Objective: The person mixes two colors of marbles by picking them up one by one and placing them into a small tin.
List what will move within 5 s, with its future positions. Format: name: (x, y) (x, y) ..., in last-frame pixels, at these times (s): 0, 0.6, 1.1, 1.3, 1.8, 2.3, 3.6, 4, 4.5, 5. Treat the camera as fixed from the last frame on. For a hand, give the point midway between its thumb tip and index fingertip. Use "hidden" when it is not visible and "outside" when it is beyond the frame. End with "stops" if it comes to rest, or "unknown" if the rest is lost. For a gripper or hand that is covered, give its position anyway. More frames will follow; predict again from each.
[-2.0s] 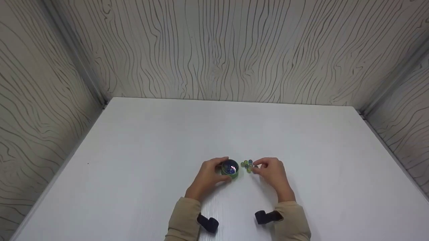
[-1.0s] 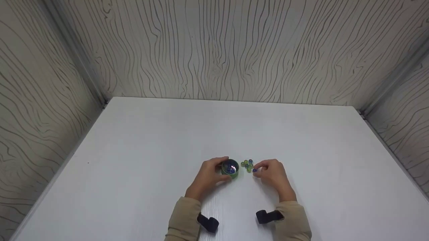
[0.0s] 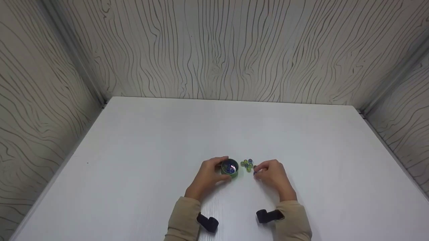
blue glass marble: (255, 173) (256, 175) (256, 175) (256, 175) (255, 173) (251, 170) (244, 165) (242, 164) (240, 164) (237, 164)
right hand: (261, 179) (262, 182) (262, 183) (262, 183) (260, 180) (256, 177) (249, 171) (246, 170) (243, 170) (241, 171)

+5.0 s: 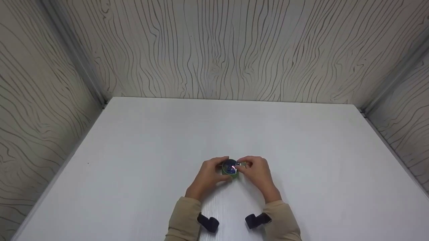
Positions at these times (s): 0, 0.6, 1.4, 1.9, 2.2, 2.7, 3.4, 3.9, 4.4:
right hand: (242, 170) (241, 171) (246, 168) (248, 168) (251, 167) (255, 166) (260, 167) (261, 168) (262, 170)

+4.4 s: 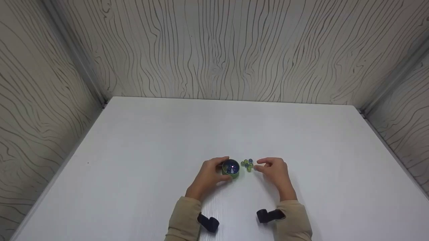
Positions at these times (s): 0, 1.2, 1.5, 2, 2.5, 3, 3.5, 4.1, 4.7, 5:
blue glass marble: hidden (256, 167) (256, 167) (256, 167) (257, 166) (256, 165) (254, 164) (251, 164) (248, 163) (246, 163)
right hand: (261, 171) (261, 174) (261, 174) (261, 174) (262, 174) (262, 172) (259, 171) (256, 170) (253, 169) (251, 168)

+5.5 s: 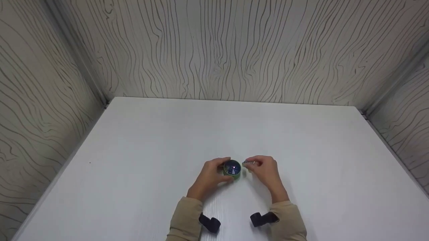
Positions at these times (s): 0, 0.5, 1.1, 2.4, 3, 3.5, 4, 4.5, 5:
right hand: (250, 169) (246, 170) (242, 172) (254, 169) (258, 175) (257, 179) stops

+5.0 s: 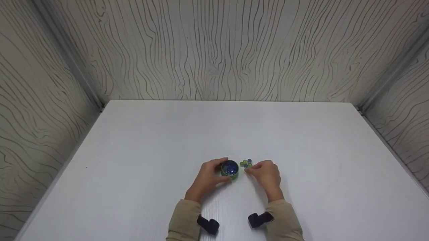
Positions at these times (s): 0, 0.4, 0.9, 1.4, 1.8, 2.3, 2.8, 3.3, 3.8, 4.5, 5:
right hand: (254, 177) (255, 177) (254, 177) (255, 177) (255, 177) (254, 175) (254, 173) (254, 172) (254, 170) (251, 169) (249, 168)

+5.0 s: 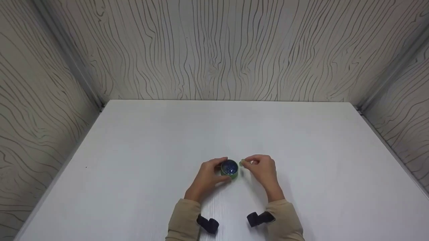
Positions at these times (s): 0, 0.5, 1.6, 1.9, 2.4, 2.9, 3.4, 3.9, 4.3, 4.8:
green glass marble: (243, 161) (240, 161) (236, 163) (235, 163) (235, 165) hidden hidden hidden hidden hidden
right hand: (248, 167) (246, 167) (242, 169) (240, 170) (241, 170) (244, 168) (248, 166) (252, 165) (256, 164) (258, 167)

